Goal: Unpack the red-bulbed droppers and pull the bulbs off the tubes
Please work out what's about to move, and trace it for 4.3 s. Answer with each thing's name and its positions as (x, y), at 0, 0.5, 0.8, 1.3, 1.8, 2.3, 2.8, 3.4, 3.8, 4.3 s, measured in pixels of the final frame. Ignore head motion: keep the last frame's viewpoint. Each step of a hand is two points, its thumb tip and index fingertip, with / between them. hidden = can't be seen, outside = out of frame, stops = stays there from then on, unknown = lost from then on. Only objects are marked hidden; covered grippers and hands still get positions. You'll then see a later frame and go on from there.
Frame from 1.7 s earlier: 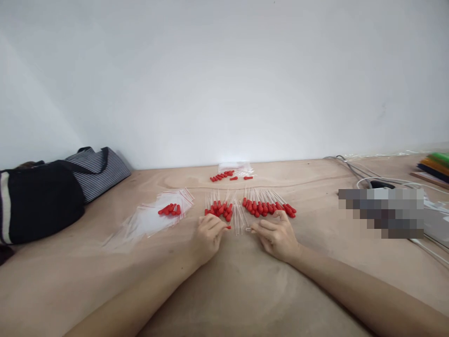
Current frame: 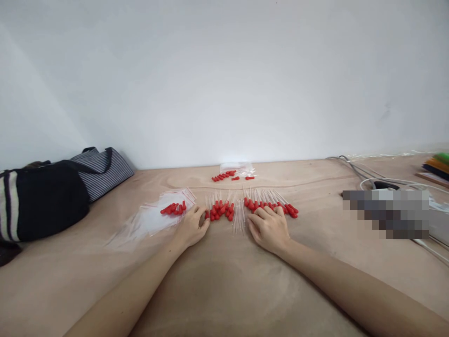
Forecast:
red rubber bulb: (207, 214) (200, 210) (223, 224) (240, 229) (240, 232) (239, 233) (198, 205) (203, 202) stops
clear dropper tube: (208, 201) (206, 199) (239, 225) (251, 230) (250, 234) (248, 235) (251, 216) (246, 208) (243, 206) hidden
left hand: (206, 218)/(209, 216) (196, 214)/(195, 206) (216, 225)/(218, 221) (237, 231)/(241, 229) (236, 233)/(239, 238) (233, 233)/(237, 238) (193, 208)/(200, 202) (223, 226)/(226, 208) (225, 212)/(231, 204) (215, 218)/(223, 209)
right hand: (251, 220)/(251, 221) (258, 224)/(256, 225) (252, 227)/(246, 216) (246, 229)/(244, 227) (248, 235)/(247, 233) (250, 235)/(248, 233) (263, 224)/(250, 212) (250, 209)/(248, 212) (245, 210)/(245, 212) (251, 223)/(247, 214)

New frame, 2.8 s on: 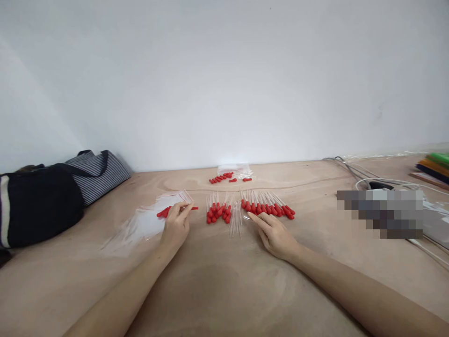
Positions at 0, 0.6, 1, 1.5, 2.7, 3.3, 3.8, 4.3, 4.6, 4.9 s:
clear dropper tube: (248, 218) (244, 211) (241, 208) hidden hidden hidden hidden hidden hidden hidden
red rubber bulb: hidden hidden hidden (217, 216) (238, 246) (191, 203) (193, 205) stops
clear dropper tube: hidden hidden hidden (228, 201) (246, 248) (243, 198) (236, 208) hidden hidden hidden
red rubber bulb: hidden hidden hidden hidden hidden hidden hidden hidden (215, 215) (228, 229)
clear dropper tube: hidden hidden hidden hidden hidden hidden hidden hidden (225, 200) (240, 230)
left hand: (189, 211)/(197, 205) (220, 229)/(223, 211) (222, 214)/(228, 206) (212, 221)/(220, 212) (227, 243)/(236, 244) (193, 206)/(194, 199) (205, 209)/(204, 209) (229, 207)/(225, 211) (223, 212)/(221, 215) (226, 230)/(227, 231)
right hand: (260, 226)/(247, 214) (247, 212)/(245, 214) (242, 213)/(242, 214) (248, 225)/(244, 216) (258, 246)/(249, 244) (247, 207)/(245, 211) (239, 207)/(239, 209) (258, 220)/(254, 220) (255, 221)/(249, 213) (242, 232)/(236, 227)

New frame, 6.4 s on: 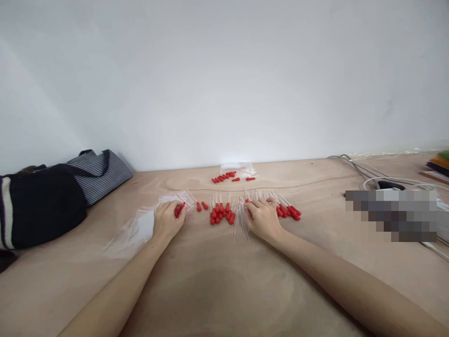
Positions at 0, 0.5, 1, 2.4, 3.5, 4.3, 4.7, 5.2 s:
red rubber bulb: hidden hidden (210, 215) (236, 234) (240, 234) (174, 203) hidden hidden
clear dropper tube: hidden hidden (212, 201) (248, 232) (248, 235) (248, 208) (241, 207) hidden
left hand: (184, 206)/(182, 207) (219, 216)/(214, 215) (213, 213)/(212, 211) (230, 238)/(235, 237) (230, 231)/(234, 233) (177, 204)/(176, 204) (197, 208)/(197, 204) (198, 210)/(203, 208)
right hand: (249, 209)/(246, 210) (236, 213)/(237, 215) (234, 260)/(233, 233) (252, 237)/(250, 230) (254, 231)/(250, 232) (250, 207)/(247, 208) (246, 208)/(246, 210) (243, 209)/(244, 212)

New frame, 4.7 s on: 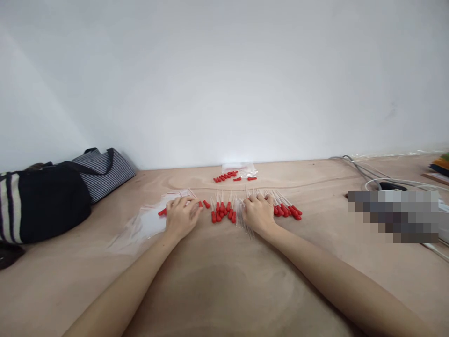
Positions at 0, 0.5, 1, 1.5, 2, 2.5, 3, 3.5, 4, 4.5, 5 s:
red rubber bulb: (213, 217) (213, 217) (213, 216) (210, 216) (204, 209) (239, 232) (244, 233) (244, 237) (210, 207) (193, 205) hidden
clear dropper tube: (213, 204) (213, 204) (212, 203) (210, 202) (212, 198) (252, 232) (253, 234) (251, 238) (251, 217) (251, 210) (245, 207)
left hand: (199, 206)/(199, 202) (200, 208)/(204, 207) (214, 220)/(213, 217) (213, 219)/(212, 217) (200, 214)/(199, 211) (233, 235)/(235, 235) (242, 234)/(243, 236) (238, 234)/(241, 240) (206, 211)/(212, 204) (198, 204)/(196, 203) (219, 208)/(213, 211)
right hand: (247, 207)/(247, 209) (244, 208)/(245, 210) (251, 243)/(251, 221) (246, 244)/(245, 217) (244, 228)/(246, 210) (255, 236)/(250, 226) (255, 232)/(249, 233) (255, 234)/(251, 236) (264, 224)/(252, 215) (260, 218)/(254, 213) (246, 207)/(244, 210)

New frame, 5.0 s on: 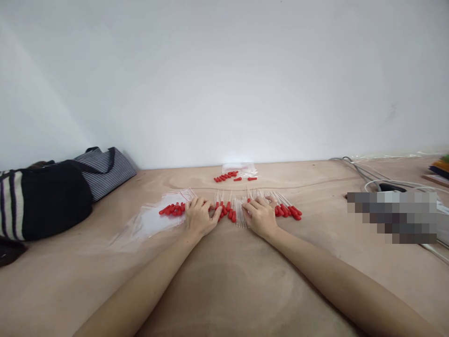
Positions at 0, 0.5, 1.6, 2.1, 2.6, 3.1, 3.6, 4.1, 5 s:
red rubber bulb: hidden (213, 205) (244, 237) (233, 230) (190, 202) hidden hidden hidden (195, 205)
clear dropper tube: hidden (216, 196) (252, 237) (253, 231) (253, 212) (249, 203) hidden hidden hidden
red rubber bulb: hidden hidden hidden hidden hidden hidden (219, 205) (214, 207) (239, 234)
clear dropper tube: hidden hidden hidden hidden hidden hidden (222, 196) (223, 195) (246, 234)
left hand: (220, 207)/(213, 210) (213, 205)/(210, 210) (246, 240)/(246, 236) (229, 228)/(231, 233) (192, 203)/(192, 198) (225, 209)/(221, 205) (222, 206)/(221, 204) (210, 211)/(208, 205) (233, 231)/(236, 235)
right hand: (246, 207)/(244, 210) (237, 214)/(241, 212) (255, 233)/(249, 232) (261, 231)/(256, 231) (266, 221)/(255, 210) (254, 207)/(250, 206) (247, 208)/(248, 211) (250, 214)/(249, 204) (251, 232)/(247, 233)

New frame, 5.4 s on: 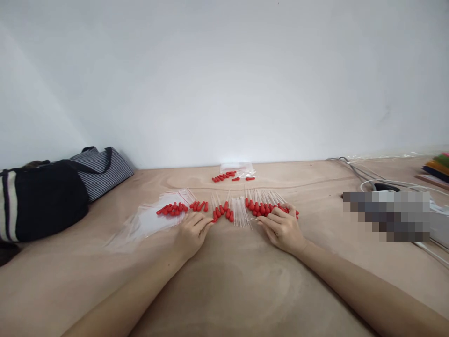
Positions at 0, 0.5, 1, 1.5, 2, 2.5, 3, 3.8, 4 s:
red rubber bulb: (213, 221) (177, 199) hidden hidden hidden hidden hidden hidden hidden
clear dropper tube: (258, 222) (249, 206) (246, 203) hidden hidden hidden hidden hidden hidden
red rubber bulb: hidden hidden hidden (207, 210) (228, 225) (238, 231) (238, 232) (185, 211) hidden
clear dropper tube: hidden hidden hidden (212, 198) (242, 224) (246, 232) (245, 233) (253, 208) (251, 204)
left hand: (213, 222)/(215, 223) (180, 203)/(176, 200) (220, 219)/(216, 213) (208, 213)/(209, 211) (224, 227)/(228, 222) (235, 232)/(238, 233) (233, 232)/(235, 236) (187, 211)/(187, 210) (203, 214)/(201, 212)
right hand: (261, 222)/(256, 220) (255, 210)/(253, 210) (248, 206)/(246, 206) (240, 212)/(245, 210) (248, 225)/(240, 215) (246, 231)/(244, 229) (246, 231)/(245, 231) (262, 213)/(258, 212) (258, 209)/(257, 212)

